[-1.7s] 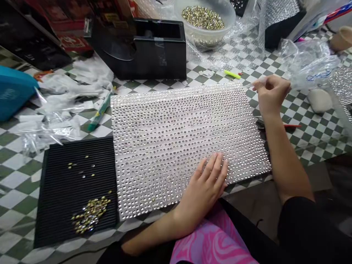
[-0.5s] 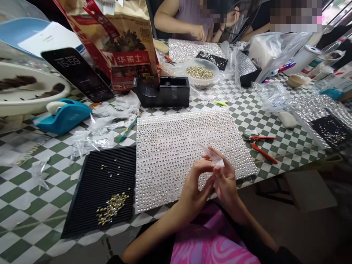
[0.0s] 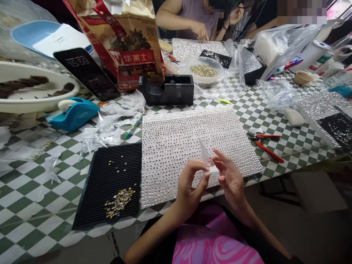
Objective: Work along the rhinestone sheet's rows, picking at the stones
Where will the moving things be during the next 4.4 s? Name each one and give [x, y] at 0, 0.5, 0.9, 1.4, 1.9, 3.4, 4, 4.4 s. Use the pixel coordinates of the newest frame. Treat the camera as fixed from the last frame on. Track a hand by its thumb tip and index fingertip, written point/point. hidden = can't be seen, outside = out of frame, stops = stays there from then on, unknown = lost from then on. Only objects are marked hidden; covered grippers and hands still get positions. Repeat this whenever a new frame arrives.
small translucent plastic glue cone: [209, 161] [213, 159] [211, 159] [218, 156] [223, 154] [242, 109] [246, 105] [243, 109]
left hand: [208, 172]/[209, 172] [213, 170]/[212, 172] [210, 164]/[204, 167] [220, 165]/[215, 165] [225, 159]/[217, 160] [238, 176]/[243, 179] unknown
right hand: [217, 179]/[215, 152] [214, 170]/[214, 171] [211, 172]/[210, 170] [220, 166]/[219, 165] [225, 160]/[232, 156] [236, 108]/[239, 109] [241, 102]/[244, 105] [242, 102]/[239, 105]

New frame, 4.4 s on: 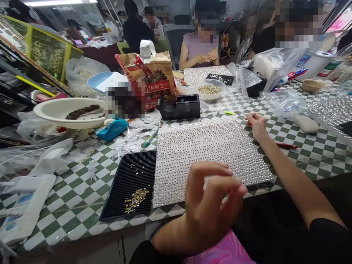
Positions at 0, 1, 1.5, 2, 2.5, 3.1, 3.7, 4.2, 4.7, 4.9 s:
left hand: [238, 179]/[236, 184] [250, 190]/[254, 177] [250, 191]/[254, 177] stops
right hand: [246, 111]/[245, 115] [240, 118]/[243, 120] [240, 117]/[244, 120] [240, 117]/[245, 120] [239, 119]/[244, 121] [239, 118]/[247, 121] [240, 119]/[249, 122] [239, 120]/[247, 122] stops

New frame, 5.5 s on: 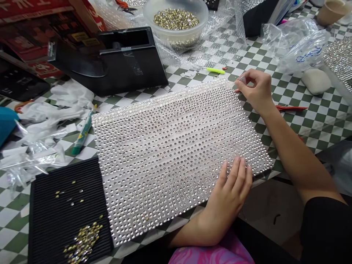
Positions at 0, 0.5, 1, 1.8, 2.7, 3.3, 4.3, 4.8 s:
small translucent plastic glue cone: [240, 80] [236, 81] [233, 81] [232, 81] [228, 80] [223, 76] [220, 82] [218, 83]
right hand: [230, 83]/[237, 86] [227, 83]/[236, 87] [225, 83]/[232, 86] [225, 81]/[229, 85] [222, 80]/[224, 86] [219, 76]/[221, 82] [214, 81]/[217, 87] [217, 85]/[214, 88]

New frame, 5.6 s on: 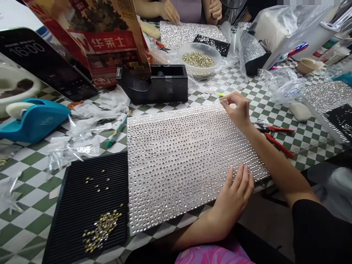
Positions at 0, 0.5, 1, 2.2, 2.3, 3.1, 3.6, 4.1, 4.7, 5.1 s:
small translucent plastic glue cone: [224, 100] [225, 103] [226, 105] [221, 107] [222, 107] [222, 107] [222, 108] [221, 108] stops
right hand: [220, 102]/[219, 101] [223, 104]/[221, 105] [224, 107]/[225, 109] [220, 108]/[222, 111] [220, 109]/[221, 111] [220, 109]/[223, 112] [220, 109]/[223, 113] [219, 108]/[222, 112] [219, 108]/[223, 112] [216, 108]/[220, 112]

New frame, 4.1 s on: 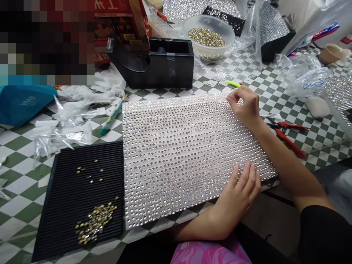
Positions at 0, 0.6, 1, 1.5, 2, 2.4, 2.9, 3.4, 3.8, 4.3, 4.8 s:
small translucent plastic glue cone: [230, 97] [231, 97] [227, 97] [239, 88] [224, 96] [224, 97] [222, 97] [222, 96] [220, 97] stops
right hand: [228, 97]/[231, 102] [228, 97]/[232, 102] [224, 97]/[228, 102] [235, 88]/[238, 95] [223, 97]/[225, 102] [223, 98]/[226, 102] [220, 97]/[223, 102] [220, 96]/[223, 102] [220, 97]/[221, 102] [217, 96]/[218, 101] [217, 96]/[220, 102]

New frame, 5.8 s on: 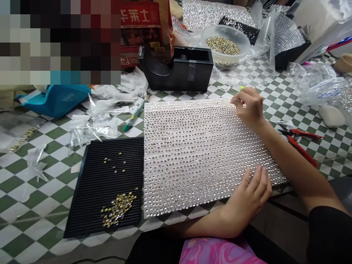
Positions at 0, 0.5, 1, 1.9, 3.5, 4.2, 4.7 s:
small translucent plastic glue cone: [234, 100] [277, 113] [239, 192] [258, 156] [226, 106] stops
left hand: [264, 193]/[270, 177] [282, 212]/[288, 190] [242, 214]/[238, 202] [232, 191]/[233, 177] [261, 242]/[260, 237] [261, 243]/[261, 239] [259, 226]/[261, 224]
right hand: [235, 98]/[235, 104] [277, 116]/[264, 110] [241, 204]/[236, 175] [250, 161]/[249, 163] [225, 107]/[224, 110] stops

